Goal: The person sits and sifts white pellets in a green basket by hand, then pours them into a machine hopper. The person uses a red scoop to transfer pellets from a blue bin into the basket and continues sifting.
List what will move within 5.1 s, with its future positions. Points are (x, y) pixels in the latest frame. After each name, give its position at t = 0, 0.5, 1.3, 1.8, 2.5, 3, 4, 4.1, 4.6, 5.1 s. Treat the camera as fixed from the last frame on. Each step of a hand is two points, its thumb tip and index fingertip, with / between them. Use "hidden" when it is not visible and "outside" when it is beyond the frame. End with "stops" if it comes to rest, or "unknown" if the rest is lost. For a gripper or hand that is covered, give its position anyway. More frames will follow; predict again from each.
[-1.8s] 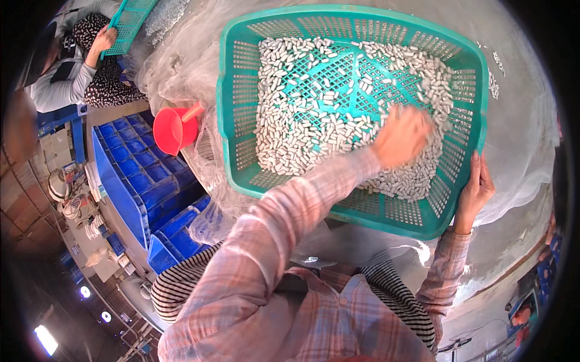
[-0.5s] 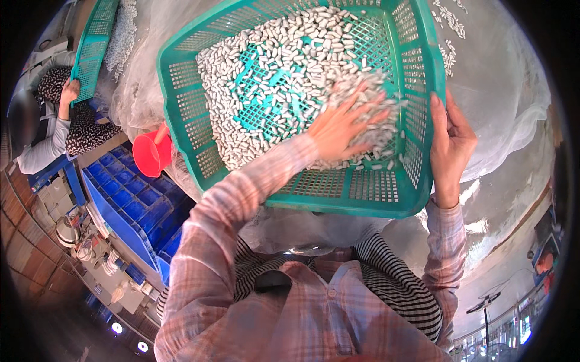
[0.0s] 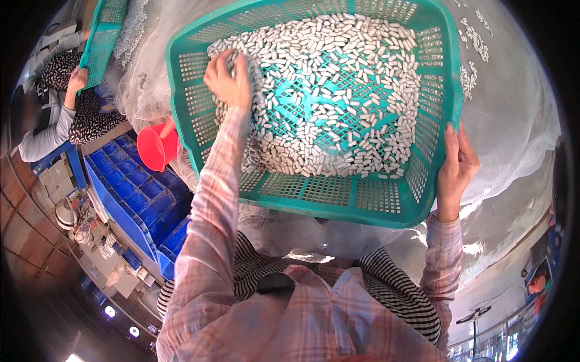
green plastic basket: (315, 104) (324, 103) (327, 96) (300, 114) (304, 106) (310, 103) (313, 112) (319, 116) (352, 141) (333, 348)
batch of white pellets: (315, 98) (325, 100) (325, 97) (338, 100) (321, 104) (321, 97) (316, 112) (318, 113) (334, 137) (314, 341)
left hand: (253, 57)/(242, 49) (353, 163)/(372, 147) (233, 142)/(218, 114) (234, 173)/(216, 120) (237, 213)/(220, 168) (230, 182)/(214, 146) (227, 185)/(203, 171) (230, 180)/(207, 165) (208, 204)/(201, 185) (231, 339)/(220, 326)
right hand: (450, 128)/(456, 114) (455, 127)/(459, 114) (438, 126)/(435, 94) (417, 90)/(428, 64) (404, 108)/(411, 80) (323, 145)/(306, 125) (433, 157)/(441, 148) (428, 153)/(436, 145) (492, 220)/(497, 205) (490, 337)/(502, 323)

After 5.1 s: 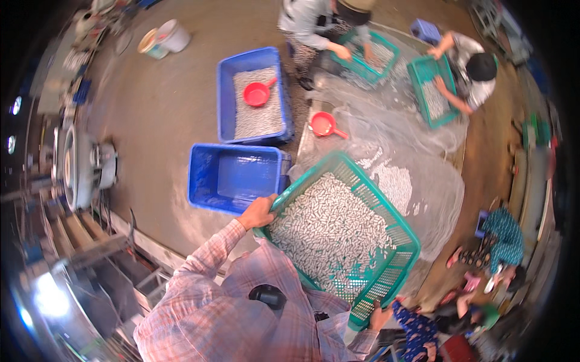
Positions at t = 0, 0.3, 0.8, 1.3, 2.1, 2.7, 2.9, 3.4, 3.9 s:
green plastic basket: (337, 237) (317, 246) (195, 213) (143, 203) (103, 116) (113, 55) (119, 40) (137, 4) outside
batch of white pellets: (331, 231) (312, 240) (203, 201) (148, 195) (101, 112) (111, 55) (116, 39) (134, 3) outside
left hand: (274, 208)/(277, 197) (246, 233)/(246, 219) (160, 244)/(158, 229) (135, 247)/(133, 236) (86, 153)/(87, 144) (90, 82)/(92, 76) (95, 63)/(98, 57) (113, 25)/(115, 23) outside
right hand: (378, 297)/(384, 293) (387, 298)/(395, 287) (276, 229)/(276, 213) (171, 178)/(167, 168) (132, 90)/(137, 86) (142, 30)/(149, 25) (147, 21)/(153, 19) outside outside

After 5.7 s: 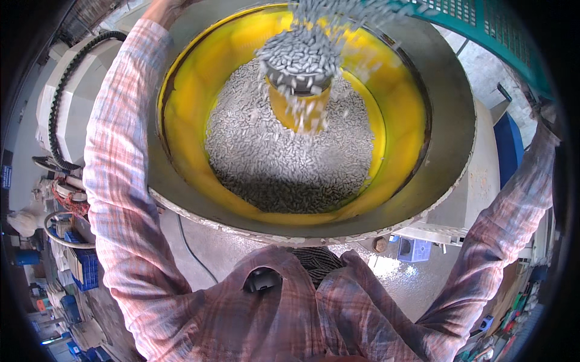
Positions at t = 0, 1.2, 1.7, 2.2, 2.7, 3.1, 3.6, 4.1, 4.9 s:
green plastic basket: (471, 23) hidden hidden outside (287, 353) (206, 336) (270, 360) outside outside
batch of white pellets: (304, 59) (300, 147) (300, 147) hidden hidden hidden hidden hidden hidden
left hand: outside (381, 101)/(394, 82) (272, 46)/(280, 34) (411, 89)/(420, 74) (381, 227)/(389, 219) outside (383, 321)/(382, 318) outside outside

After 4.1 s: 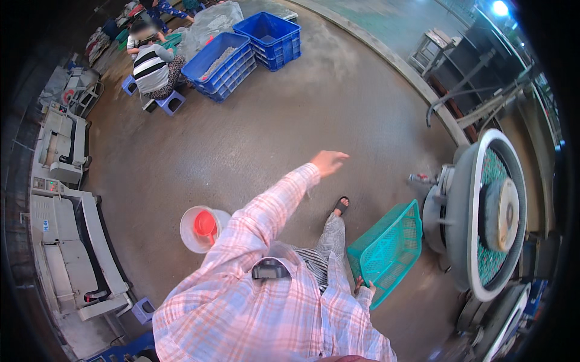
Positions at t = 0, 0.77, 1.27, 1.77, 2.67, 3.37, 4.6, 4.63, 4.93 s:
green plastic basket: (388, 253) (394, 145) (391, 86) (374, 38) (244, 13) (200, 31) stops
left hand: (337, 166)/(343, 157) (253, 153)/(251, 154) (302, 81)/(301, 82) (295, 95)/(292, 101) (271, 37)/(268, 39) (274, 39)/(272, 40) (271, 40)/(270, 40) (275, 40)/(274, 40) (288, 40)/(284, 40)
right hand: (356, 282)/(357, 285) (393, 168)/(398, 174) (395, 109)/(401, 112) (385, 52)/(389, 57) (265, 11)/(266, 13) (265, 25)/(265, 27) stops

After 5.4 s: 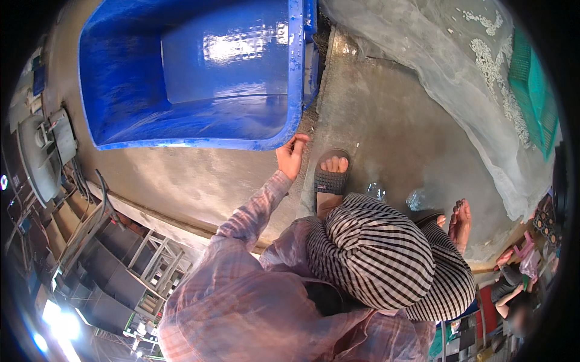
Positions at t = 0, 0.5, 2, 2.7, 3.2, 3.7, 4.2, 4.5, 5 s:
white mesh net: (462, 81) (462, 81) (462, 81) (479, 120) (493, 134) (485, 130) (474, 117) (476, 67) (454, 53)
left hand: (314, 144)/(316, 139) (357, 136)/(358, 135) (488, 208)/(488, 207) (506, 183)/(511, 182) (501, 179)/(504, 177) (504, 181)/(507, 180) (513, 157)/(514, 157) (515, 123)/(513, 115) (504, 107)/(504, 102)
right hand: (463, 206)/(462, 198) (455, 200)/(452, 196) (511, 207)/(516, 208) (493, 209)/(496, 217) (501, 214)/(511, 215) (502, 188)/(503, 190) (512, 206)/(513, 206) (512, 204)/(516, 208) (498, 212)/(506, 207)

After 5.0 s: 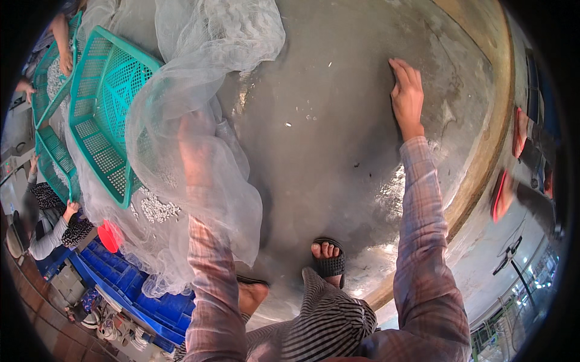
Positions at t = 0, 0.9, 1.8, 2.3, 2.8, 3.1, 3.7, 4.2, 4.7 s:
green plastic basket: (111, 110) (111, 110) (111, 110) (111, 110) (111, 110) (111, 110) (111, 110) (144, 111) (76, 183)
white mesh net: (186, 149) (201, 161) (183, 175) (206, 139) (200, 137) (200, 137) (164, 193) (157, 179) (157, 179)
left hand: (196, 122)/(194, 110) (263, 116)/(270, 97) (147, 141)/(120, 101) (291, 221)/(294, 207) (182, 242)/(177, 234) (142, 229)/(127, 237) (121, 264)/(113, 243) (124, 223)/(110, 206) (84, 208)/(82, 198)
right hand: (399, 79)/(388, 59) (120, 166)/(107, 163) (303, 41)/(291, 32) (405, 92)/(418, 67) (185, 190)/(177, 164) (178, 199)/(173, 169) (147, 233)/(125, 222) (153, 174)/(134, 145) (64, 231)/(45, 192)

